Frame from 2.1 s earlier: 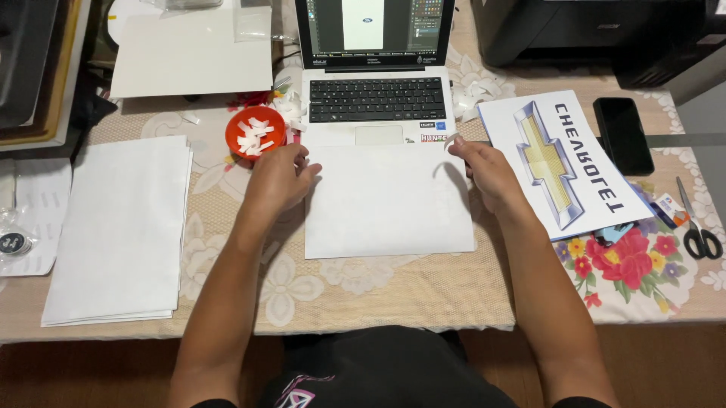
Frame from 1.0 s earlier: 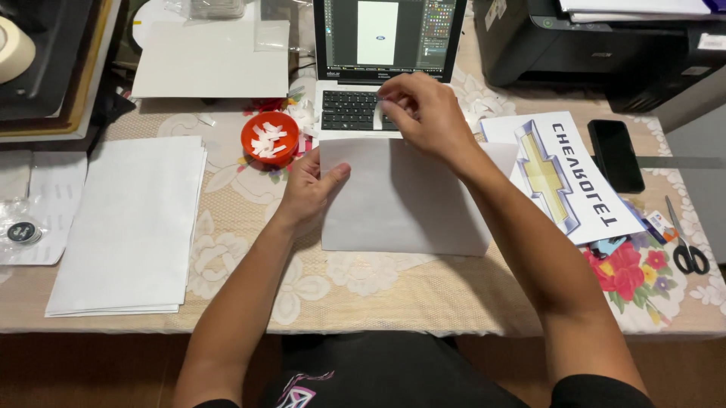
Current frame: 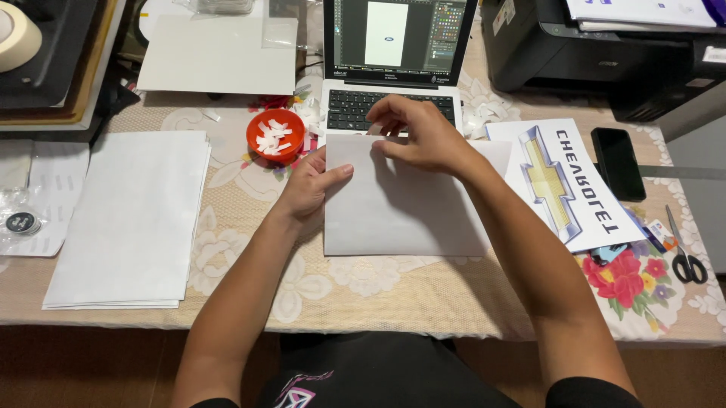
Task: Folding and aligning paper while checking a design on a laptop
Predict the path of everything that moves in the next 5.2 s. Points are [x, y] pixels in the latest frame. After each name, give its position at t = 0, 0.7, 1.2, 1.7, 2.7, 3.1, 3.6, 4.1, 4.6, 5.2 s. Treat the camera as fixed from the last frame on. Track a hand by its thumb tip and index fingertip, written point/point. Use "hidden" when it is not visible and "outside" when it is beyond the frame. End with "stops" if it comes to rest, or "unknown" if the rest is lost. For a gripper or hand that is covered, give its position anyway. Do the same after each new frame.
white paper sheet: [408, 196] [407, 198] [407, 199] [406, 201] [379, 245] stops
left hand: [361, 167]/[356, 153] [346, 164]/[346, 134] [347, 165]/[347, 135] [349, 160]/[347, 138] [324, 181]/[318, 164] [360, 140]/[346, 115] [373, 135]/[356, 115] [397, 127]/[376, 109] [373, 134]/[346, 114] [370, 135]/[344, 118]
right hand: [377, 148]/[371, 119] [368, 164]/[353, 136] [372, 145]/[370, 117] [364, 157]/[368, 131] [431, 181]/[433, 163] [390, 165]/[388, 146] [392, 163]/[394, 137] [391, 163]/[395, 137] [393, 163]/[392, 141] [391, 163]/[392, 147]

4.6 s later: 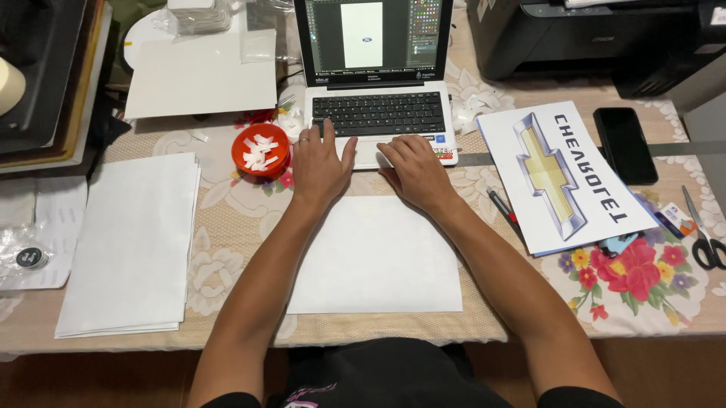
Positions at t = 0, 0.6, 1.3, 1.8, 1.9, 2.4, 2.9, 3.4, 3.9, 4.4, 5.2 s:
left hand: [356, 140]/[328, 122] [353, 141]/[327, 126] [351, 142]/[309, 109] [348, 142]/[313, 112] stops

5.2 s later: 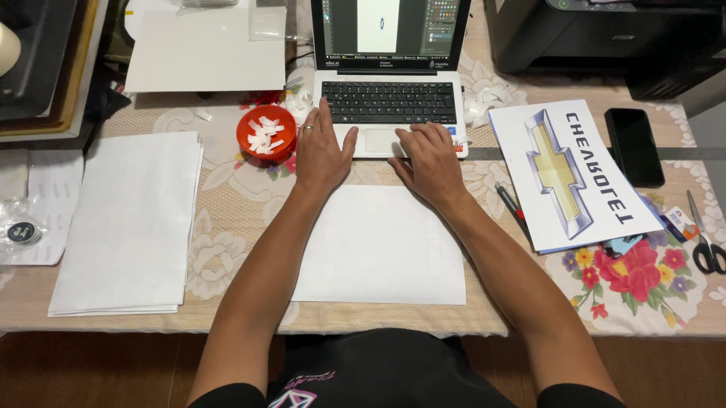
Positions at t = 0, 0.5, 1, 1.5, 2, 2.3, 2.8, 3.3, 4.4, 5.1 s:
right hand: [391, 156]/[395, 131] [391, 158]/[402, 126] [390, 157]/[403, 123] [389, 157]/[386, 138] [391, 155]/[386, 136] [389, 155]/[386, 136] [391, 156]/[389, 134] [389, 156]/[385, 141] [389, 155]/[383, 142] [391, 156]/[388, 136]

